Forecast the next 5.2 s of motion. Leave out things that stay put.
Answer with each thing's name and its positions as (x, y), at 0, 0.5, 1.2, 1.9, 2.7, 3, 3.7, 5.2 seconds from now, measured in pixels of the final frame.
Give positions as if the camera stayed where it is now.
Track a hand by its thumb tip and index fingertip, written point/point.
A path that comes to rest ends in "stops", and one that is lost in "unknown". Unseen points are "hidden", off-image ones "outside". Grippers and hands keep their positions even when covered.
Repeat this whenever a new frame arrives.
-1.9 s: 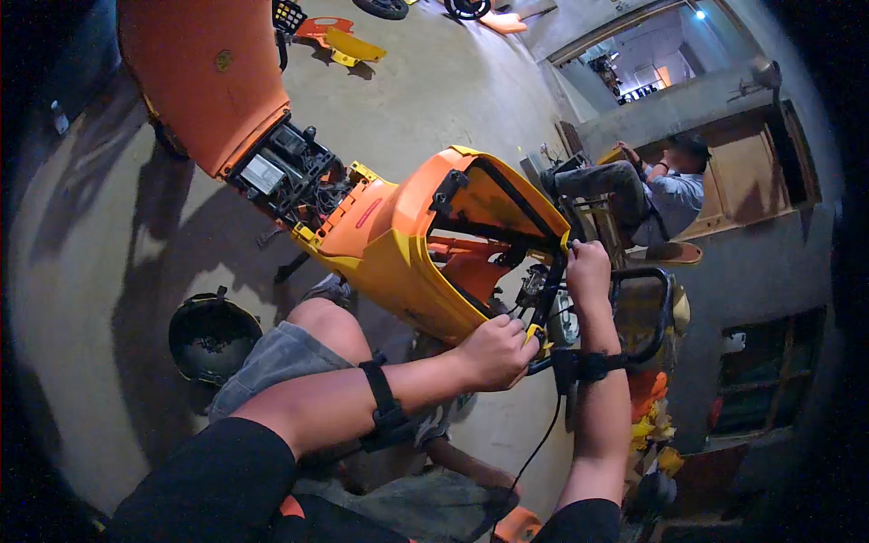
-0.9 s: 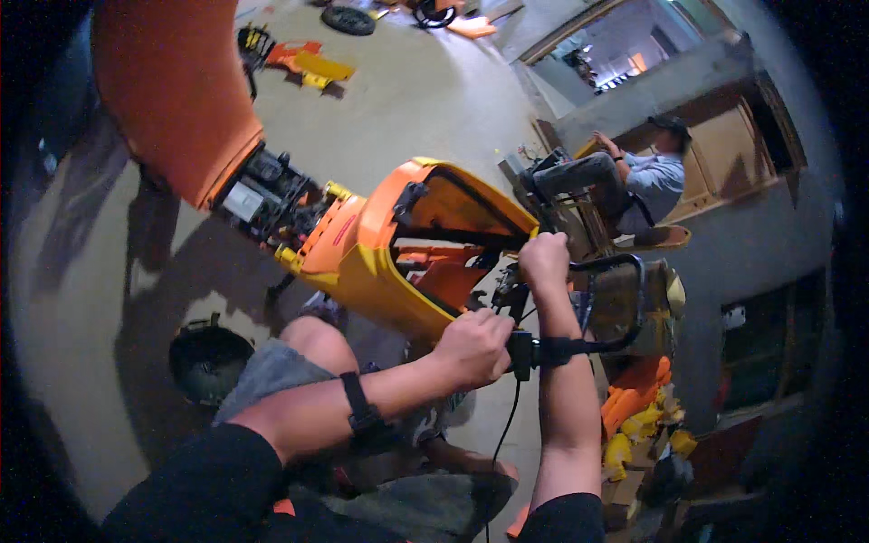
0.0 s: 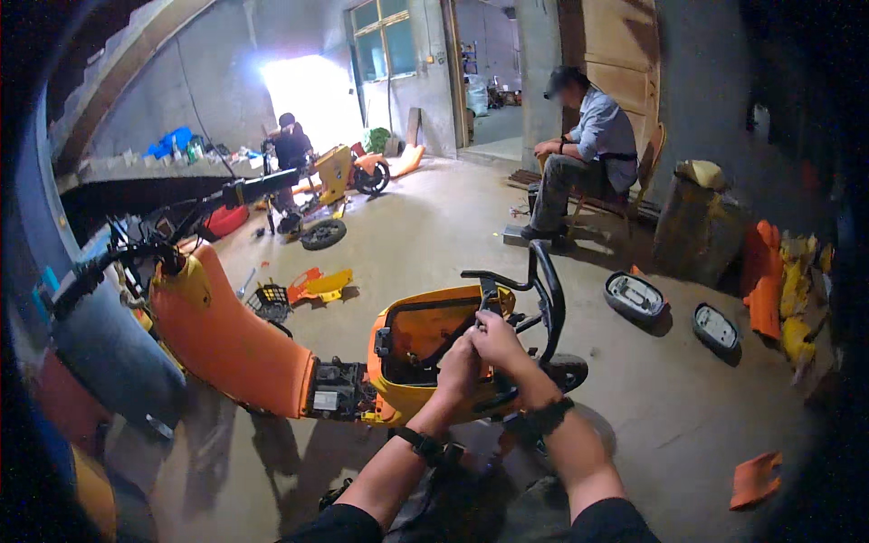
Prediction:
metal wrench: (477, 326) (457, 311) (431, 281) (437, 279) (446, 275) (439, 276) (434, 293) (438, 298)
left hand: (485, 346)/(481, 333) (448, 327)/(449, 318) (426, 269)/(413, 264) (470, 270)/(469, 263) (444, 265)/(447, 266) (434, 260)/(445, 265) (442, 278)/(441, 290) (435, 279)/(441, 296)
right hand: (474, 326)/(478, 310) (500, 390)/(497, 376) stops

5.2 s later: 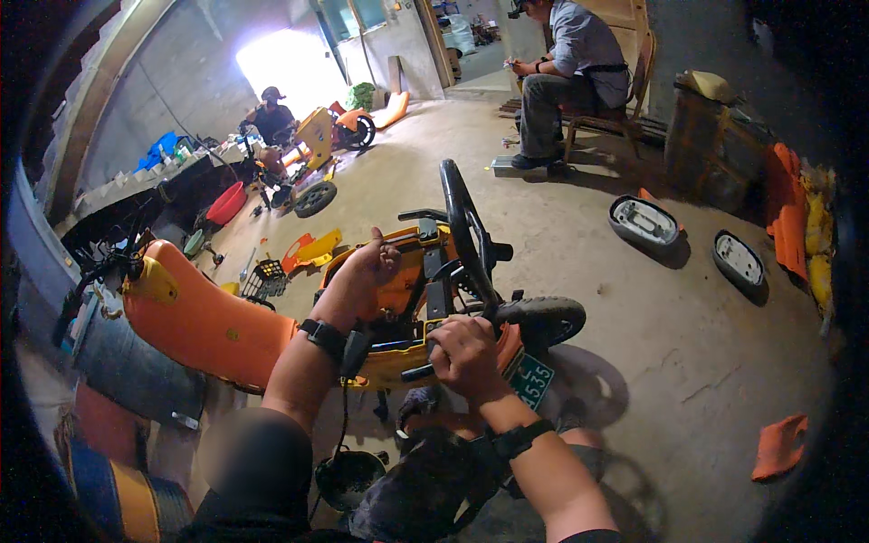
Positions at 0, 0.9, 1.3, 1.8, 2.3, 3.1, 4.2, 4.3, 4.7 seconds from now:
metal wrench: (383, 246) (404, 226) (414, 217) (382, 221) (386, 226) (382, 235) (398, 227) (391, 221) (400, 214)
left hand: (376, 224)/(385, 243) (437, 221)/(435, 216) (442, 228)/(443, 224) (381, 207)/(393, 209) (386, 207)/(390, 201) (388, 220)/(397, 221) (408, 215)/(410, 234) (402, 214)/(394, 229) (424, 224)/(414, 228)

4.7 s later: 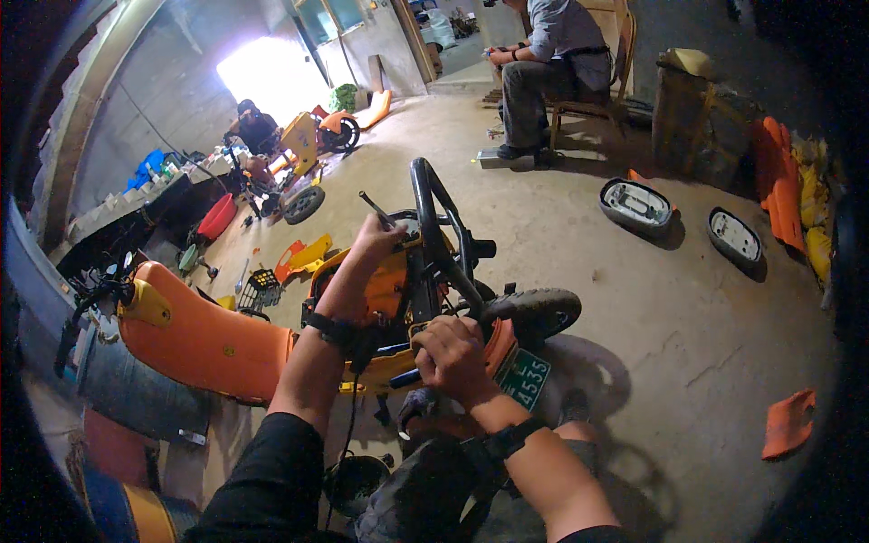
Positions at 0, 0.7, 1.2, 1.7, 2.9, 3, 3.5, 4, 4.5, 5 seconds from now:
metal wrench: (382, 214) (403, 205) (397, 220) hidden (348, 217) (356, 220) (368, 220) (366, 220) (349, 239) (370, 244)
left hand: (407, 223)/(397, 228) (411, 233)/(409, 223) (417, 234)/(418, 215) (425, 233)/(425, 223) (349, 214)/(363, 212) (358, 209)/(371, 211) (369, 213)/(375, 214) (353, 206)/(356, 206) (356, 229)/(357, 225) (355, 228)/(357, 226)

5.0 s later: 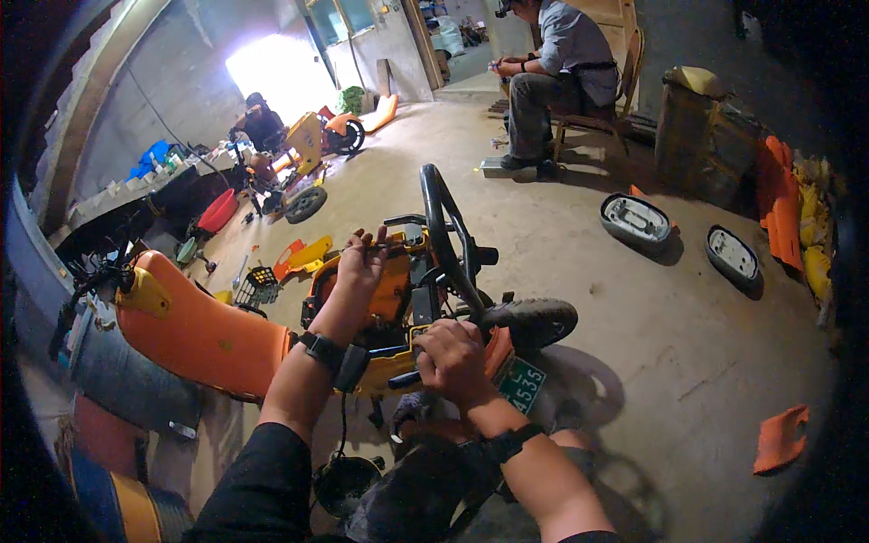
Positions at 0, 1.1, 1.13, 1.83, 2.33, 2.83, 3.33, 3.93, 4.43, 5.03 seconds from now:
metal wrench: (371, 247) (369, 224) (370, 224) (383, 227) (375, 223) (367, 218) (357, 213) (369, 241) (372, 232) hidden
left hand: (357, 231)/(358, 229) (384, 215)/(378, 230) (383, 216)/(377, 230) (392, 218)/(384, 234) (416, 222)/(415, 223) (415, 228)/(419, 221) (363, 209)/(367, 213) (380, 232)/(384, 244) (389, 225)/(386, 243) (427, 223)/(428, 214)

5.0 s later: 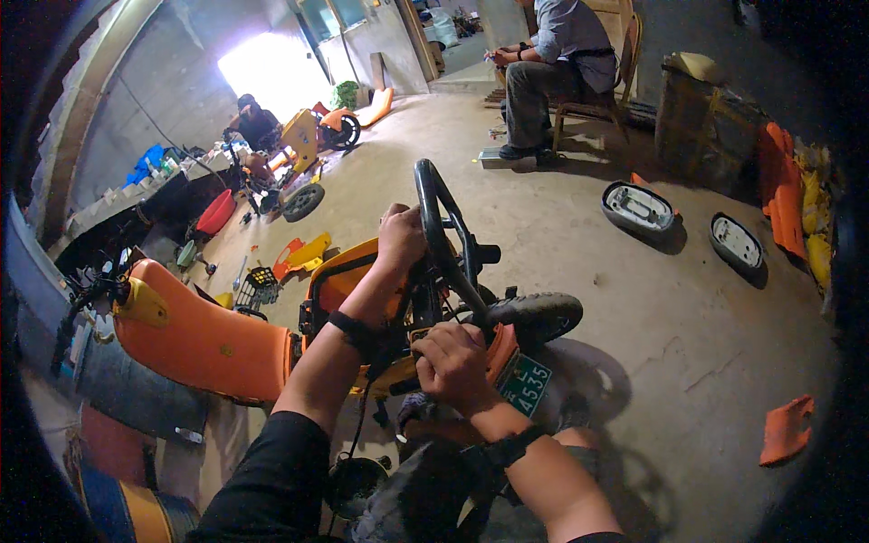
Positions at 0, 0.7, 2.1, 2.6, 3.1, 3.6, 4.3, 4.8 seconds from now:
metal wrench: hidden hidden (358, 220) (364, 245) (366, 245) hidden hidden hidden
left hand: (425, 220)/(426, 210) (427, 236)/(420, 211) (383, 214)/(395, 225) (375, 228)/(382, 232) (379, 231)/(393, 239) (414, 257)/(421, 260) (396, 298)/(384, 299) (378, 313)/(371, 309)
right hand: (424, 356)/(420, 346) (422, 359)/(417, 345) (426, 357)/(420, 345) (424, 356)/(419, 345) (427, 355)/(421, 344) (419, 358)/(415, 346) (448, 353)/(437, 346) (416, 373)/(411, 362)

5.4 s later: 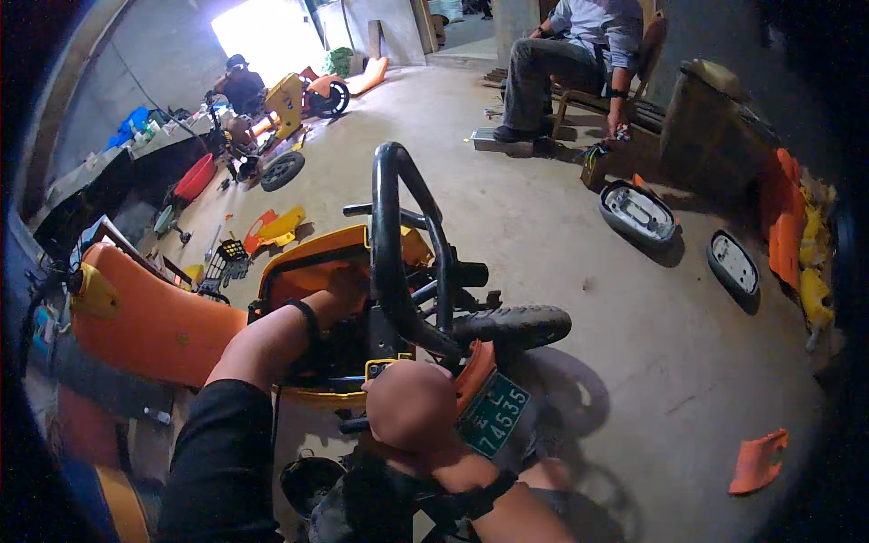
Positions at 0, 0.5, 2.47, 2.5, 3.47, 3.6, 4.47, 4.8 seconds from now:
metal wrench: hidden hidden hidden hidden hidden hidden (313, 262) (357, 229)
left hand: (361, 293)/(358, 287) (357, 295)/(356, 289) (344, 303)/(348, 291) (344, 302)/(348, 292) (348, 305)/(352, 299) (358, 313)/(365, 304) (331, 244)/(337, 242) (364, 228)/(355, 237)
right hand: (379, 399)/(372, 387) (378, 402)/(371, 391) (381, 403)/(378, 387) (382, 403)/(379, 388) (378, 391)/(376, 377) (380, 393)/(378, 380) (394, 388)/(384, 374) (392, 393)/(380, 378)

